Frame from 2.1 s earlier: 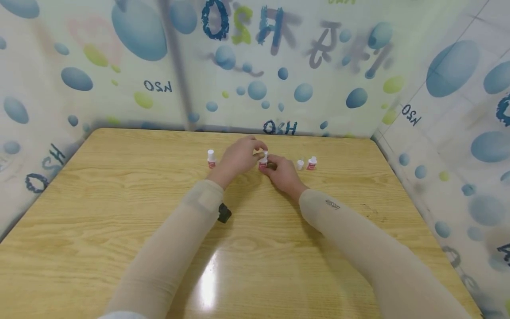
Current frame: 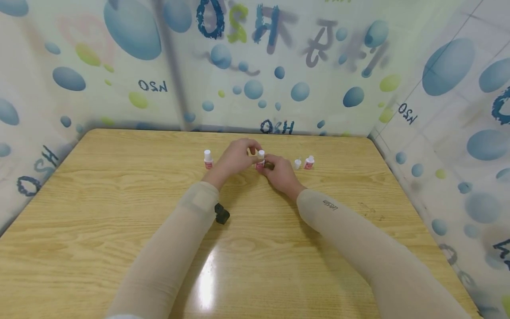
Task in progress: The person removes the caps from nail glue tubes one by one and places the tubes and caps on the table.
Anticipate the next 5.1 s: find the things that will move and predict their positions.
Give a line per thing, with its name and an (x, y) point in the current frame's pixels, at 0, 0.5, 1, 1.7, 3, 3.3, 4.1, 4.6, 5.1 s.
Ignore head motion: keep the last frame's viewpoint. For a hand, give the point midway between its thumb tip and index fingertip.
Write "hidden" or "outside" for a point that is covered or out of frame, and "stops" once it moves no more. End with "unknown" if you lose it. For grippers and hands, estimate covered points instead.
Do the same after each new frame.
white glue bottle cap with brush: (261, 154) (261, 154) (261, 151) (256, 146) (248, 158) (247, 157) (247, 160) stops
left hand: (257, 155) (259, 153) (257, 151) (254, 147) (247, 158) (246, 158) (245, 160) (244, 163) (243, 164)

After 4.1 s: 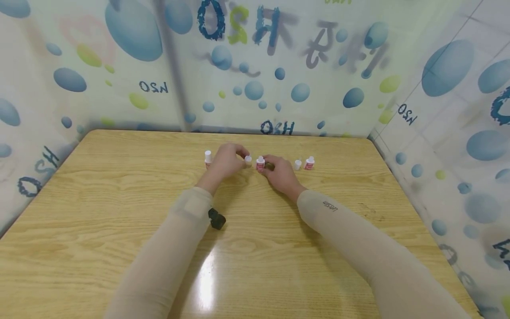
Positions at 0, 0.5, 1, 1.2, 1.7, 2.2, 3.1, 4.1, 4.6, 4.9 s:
left hand: (245, 160) (244, 163) (244, 164) (244, 164) (245, 165) (245, 164) (237, 170) (202, 151) stops
right hand: (256, 164) (255, 164) (255, 165) (255, 164) (255, 164) (254, 165) (259, 155) (208, 167) stops

